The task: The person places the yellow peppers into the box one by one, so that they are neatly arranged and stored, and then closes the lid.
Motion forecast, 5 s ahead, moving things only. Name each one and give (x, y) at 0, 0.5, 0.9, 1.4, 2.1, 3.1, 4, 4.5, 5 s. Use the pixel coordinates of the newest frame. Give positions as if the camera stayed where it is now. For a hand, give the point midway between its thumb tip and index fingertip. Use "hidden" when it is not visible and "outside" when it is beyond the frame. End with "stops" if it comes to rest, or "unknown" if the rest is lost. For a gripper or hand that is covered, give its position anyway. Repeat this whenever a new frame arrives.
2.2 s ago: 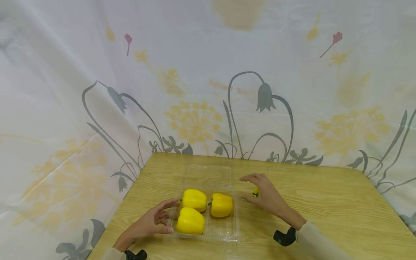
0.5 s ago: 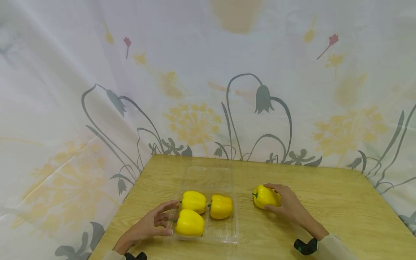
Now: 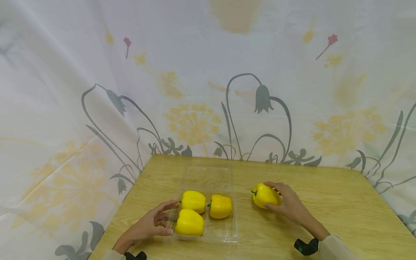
yellow bell pepper: (266, 196) (263, 193) (258, 193) (252, 195) (239, 204) (223, 219) (219, 224) stops
right hand: (264, 193) (261, 191) (256, 190) (250, 193) (236, 202) (219, 216) (216, 223) stops

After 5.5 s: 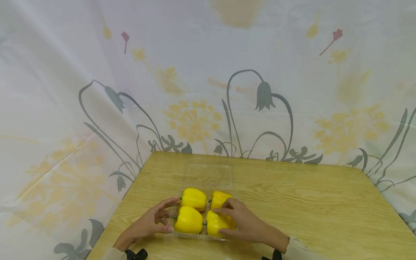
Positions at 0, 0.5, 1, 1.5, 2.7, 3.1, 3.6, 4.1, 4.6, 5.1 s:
right hand: (216, 220) (217, 219) (222, 209) (228, 196) (236, 182) (236, 181) (236, 181) (237, 184) (240, 189) (239, 195)

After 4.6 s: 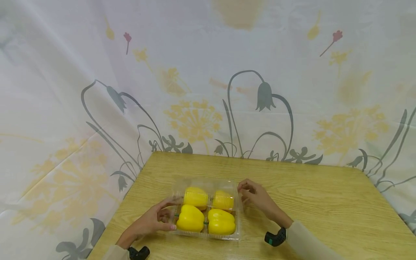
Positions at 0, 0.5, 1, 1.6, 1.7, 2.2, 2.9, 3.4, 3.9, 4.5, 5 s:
yellow bell pepper: (222, 222) (222, 222) (222, 222) (222, 222) (222, 222) (222, 222) (223, 219) (225, 214) (224, 211) (224, 208) (227, 202)
clear plastic box with hinged lid: (207, 210) (207, 210) (207, 210) (207, 210) (207, 210) (207, 210) (209, 207) (210, 203) (210, 200) (210, 197) (214, 191)
left hand: (180, 209) (177, 208) (175, 207) (175, 209) (176, 210) (177, 209) (180, 206) (182, 202) (182, 199) (183, 196) (187, 192)
right hand: (240, 189) (240, 195) (240, 199) (242, 213) (243, 215) (240, 214) (241, 213) (241, 208) (241, 205) (241, 202) (244, 197)

